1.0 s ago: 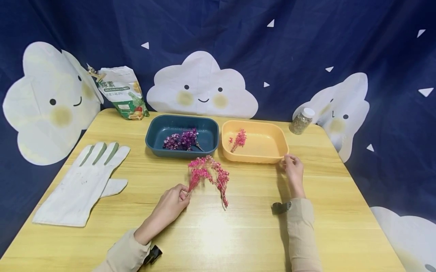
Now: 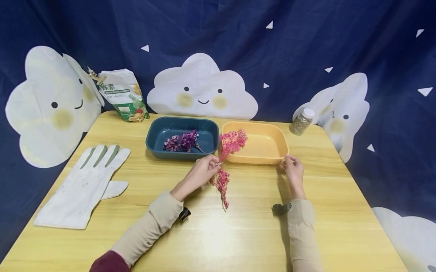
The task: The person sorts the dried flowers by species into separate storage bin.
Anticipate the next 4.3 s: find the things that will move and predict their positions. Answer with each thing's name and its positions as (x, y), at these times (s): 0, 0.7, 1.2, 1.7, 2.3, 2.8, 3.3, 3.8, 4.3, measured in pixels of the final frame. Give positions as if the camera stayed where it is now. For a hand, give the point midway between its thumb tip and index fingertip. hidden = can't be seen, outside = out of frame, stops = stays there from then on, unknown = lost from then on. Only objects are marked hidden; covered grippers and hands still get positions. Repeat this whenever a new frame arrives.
pink dried flower sprig: (230, 145) (255, 133) (252, 147) stops
left hand: (219, 165) (239, 148) (242, 148) (240, 146) (229, 156) (222, 181) (228, 201) (217, 198) (214, 196)

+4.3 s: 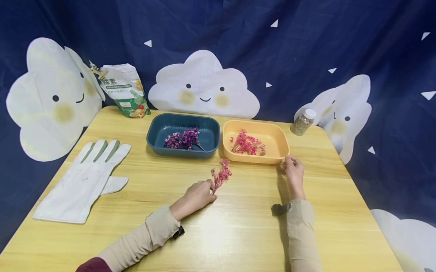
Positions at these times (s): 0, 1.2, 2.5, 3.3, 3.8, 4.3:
pink dried flower sprig: (221, 175) (233, 161) (251, 142) stops
left hand: (213, 194) (220, 178) (241, 146) (236, 148) (225, 158) (204, 162)

